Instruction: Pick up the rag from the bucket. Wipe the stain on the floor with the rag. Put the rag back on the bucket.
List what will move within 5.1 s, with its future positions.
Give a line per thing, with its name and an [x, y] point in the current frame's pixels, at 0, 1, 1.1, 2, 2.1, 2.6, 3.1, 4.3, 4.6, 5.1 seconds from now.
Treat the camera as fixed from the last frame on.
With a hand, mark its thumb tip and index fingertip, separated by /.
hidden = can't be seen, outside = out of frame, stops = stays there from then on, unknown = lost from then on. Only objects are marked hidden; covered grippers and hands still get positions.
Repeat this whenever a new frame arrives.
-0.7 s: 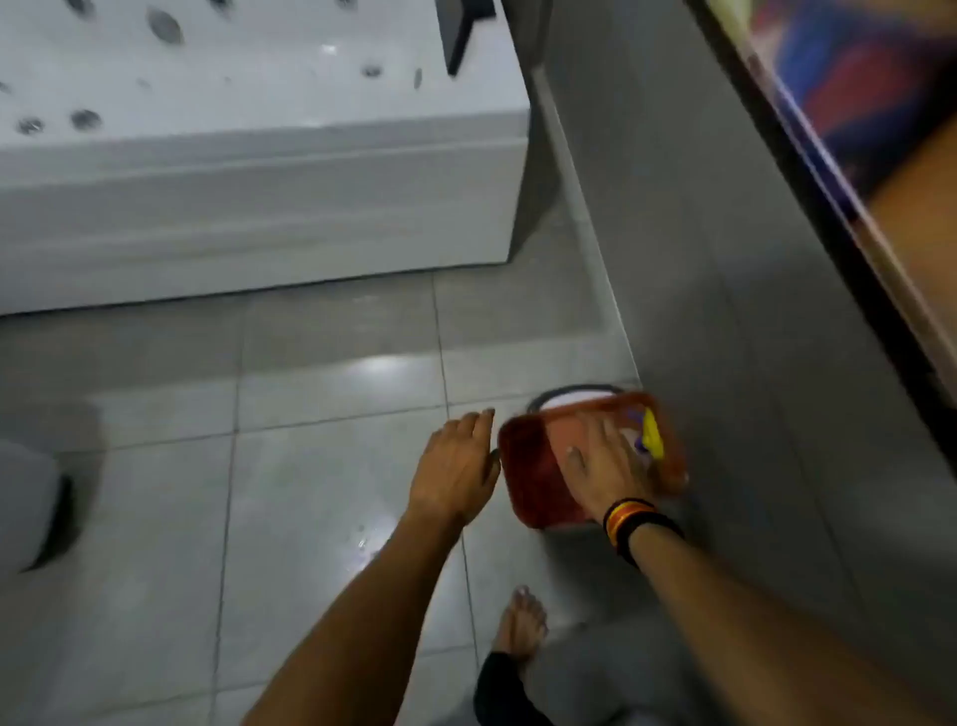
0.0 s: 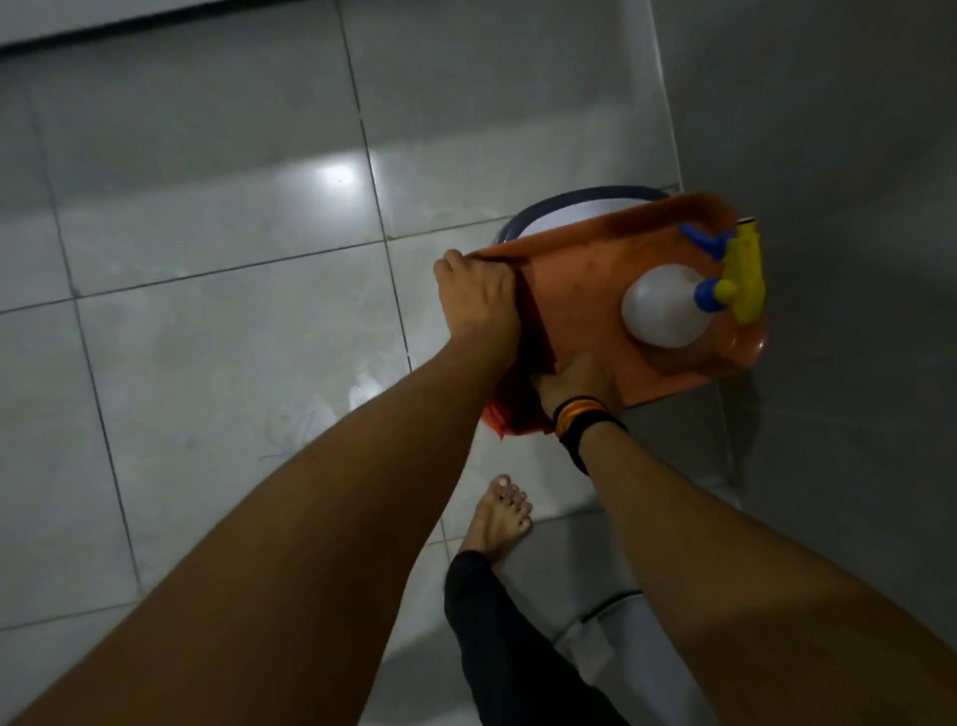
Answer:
red rag: [522, 367] [349, 506] [367, 494] [272, 431] [266, 472] [233, 441] [280, 477] [246, 531] [377, 456] [580, 401]
left hand: [493, 322]/[482, 300] [293, 573]/[231, 558] [294, 568]/[209, 548] [282, 528]/[199, 508] [281, 531]/[198, 508] [285, 533]/[200, 510] [283, 534]/[199, 511] [279, 582]/[256, 506] [300, 487]/[301, 448] [487, 412]/[501, 389]
right hand: [532, 373]/[547, 387] [347, 485]/[375, 448] [358, 497]/[386, 463] [258, 452]/[262, 418] [261, 500]/[249, 469] [229, 469]/[218, 438] [280, 508]/[263, 482] [256, 571]/[270, 557] [404, 500]/[402, 469] [621, 450]/[680, 361]

